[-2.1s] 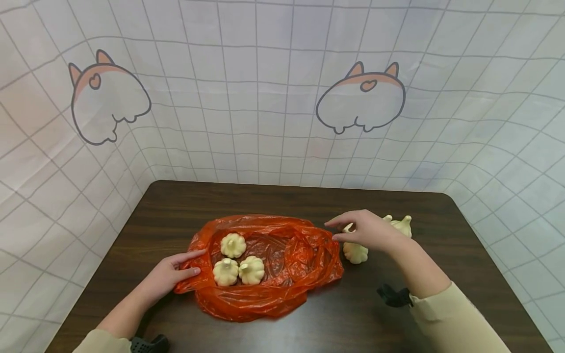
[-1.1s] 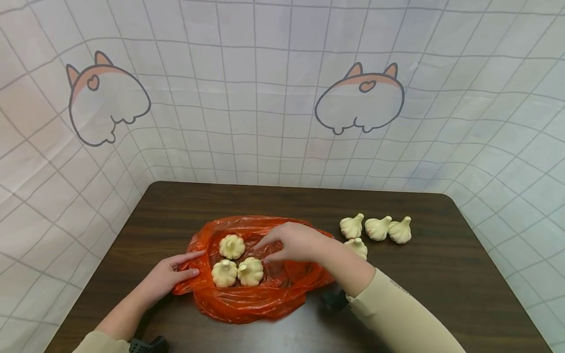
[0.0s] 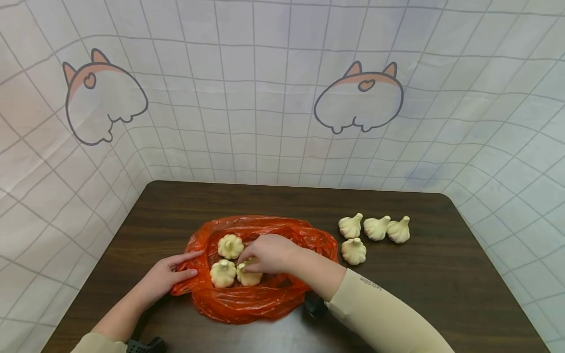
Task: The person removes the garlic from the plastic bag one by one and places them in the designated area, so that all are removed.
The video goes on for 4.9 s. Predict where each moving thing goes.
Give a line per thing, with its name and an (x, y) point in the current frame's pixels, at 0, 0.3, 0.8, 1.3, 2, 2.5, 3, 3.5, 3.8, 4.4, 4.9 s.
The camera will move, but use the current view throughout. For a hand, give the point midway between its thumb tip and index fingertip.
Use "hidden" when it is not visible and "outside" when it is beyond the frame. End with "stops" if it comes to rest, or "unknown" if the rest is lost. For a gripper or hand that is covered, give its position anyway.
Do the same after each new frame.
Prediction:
white garlic bulb: (249, 274) (251, 270) (260, 255) (287, 243) (335, 230) (378, 233) (384, 245) (382, 250) (380, 251) stops
right hand: (242, 265) (245, 260) (256, 245) (285, 233) (336, 222) (380, 224) (384, 235) (381, 239) (380, 239) (381, 239) (384, 236)

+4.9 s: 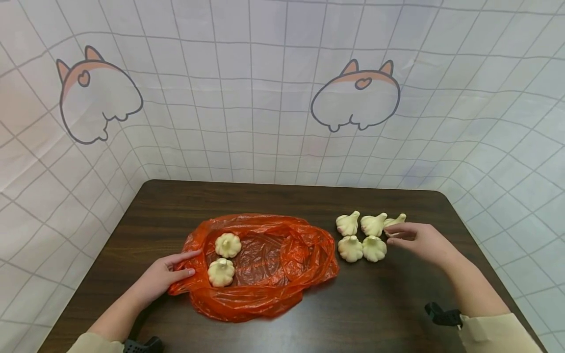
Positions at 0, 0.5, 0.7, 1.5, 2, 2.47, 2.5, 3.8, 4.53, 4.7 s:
white garlic bulb: (221, 273) (221, 273) (221, 273) (221, 273) (221, 273) (221, 273) (221, 273) (224, 272) (242, 261) (249, 259)
right hand: (381, 233) (375, 224) (367, 222) (303, 223) (264, 238) (238, 254) (237, 255) (226, 261) (245, 250) (251, 249)

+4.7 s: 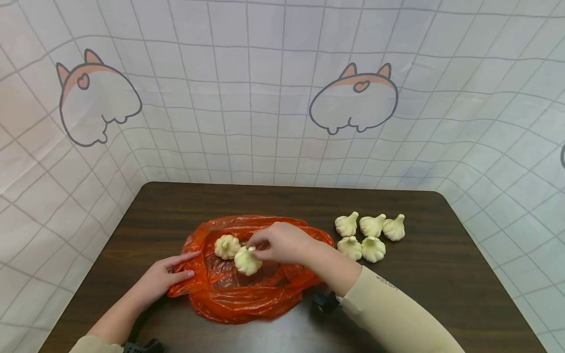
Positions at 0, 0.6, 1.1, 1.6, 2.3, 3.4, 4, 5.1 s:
white garlic bulb: (248, 261) (278, 252) (304, 239) (335, 231) (390, 231) (398, 249) stops
right hand: (251, 250) (281, 242) (307, 230) (341, 222) (394, 224) (397, 240) (398, 238) (381, 220)

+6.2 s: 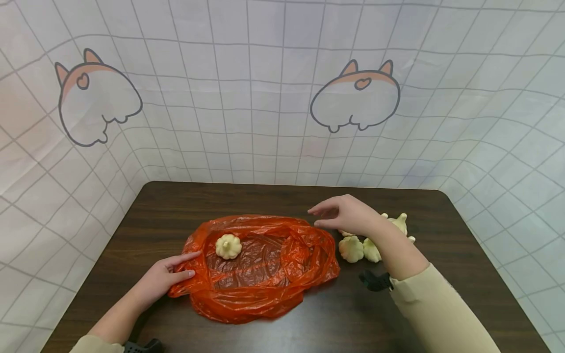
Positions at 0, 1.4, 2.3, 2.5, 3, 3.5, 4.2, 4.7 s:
white garlic bulb: (228, 247) (228, 247) (228, 249) (229, 249) (235, 250) (251, 238) (305, 233) (342, 246)
right hand: (310, 218) (238, 238) (226, 244) (227, 245) (233, 241) (251, 229) (306, 224) (343, 238)

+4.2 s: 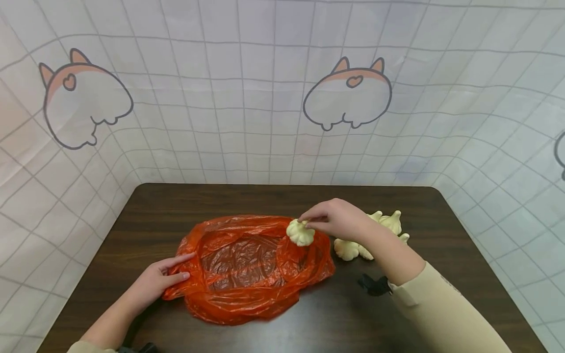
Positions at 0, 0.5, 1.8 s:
white garlic bulb: (300, 232) (336, 244) (355, 271)
right hand: (301, 224) (337, 236) (355, 261)

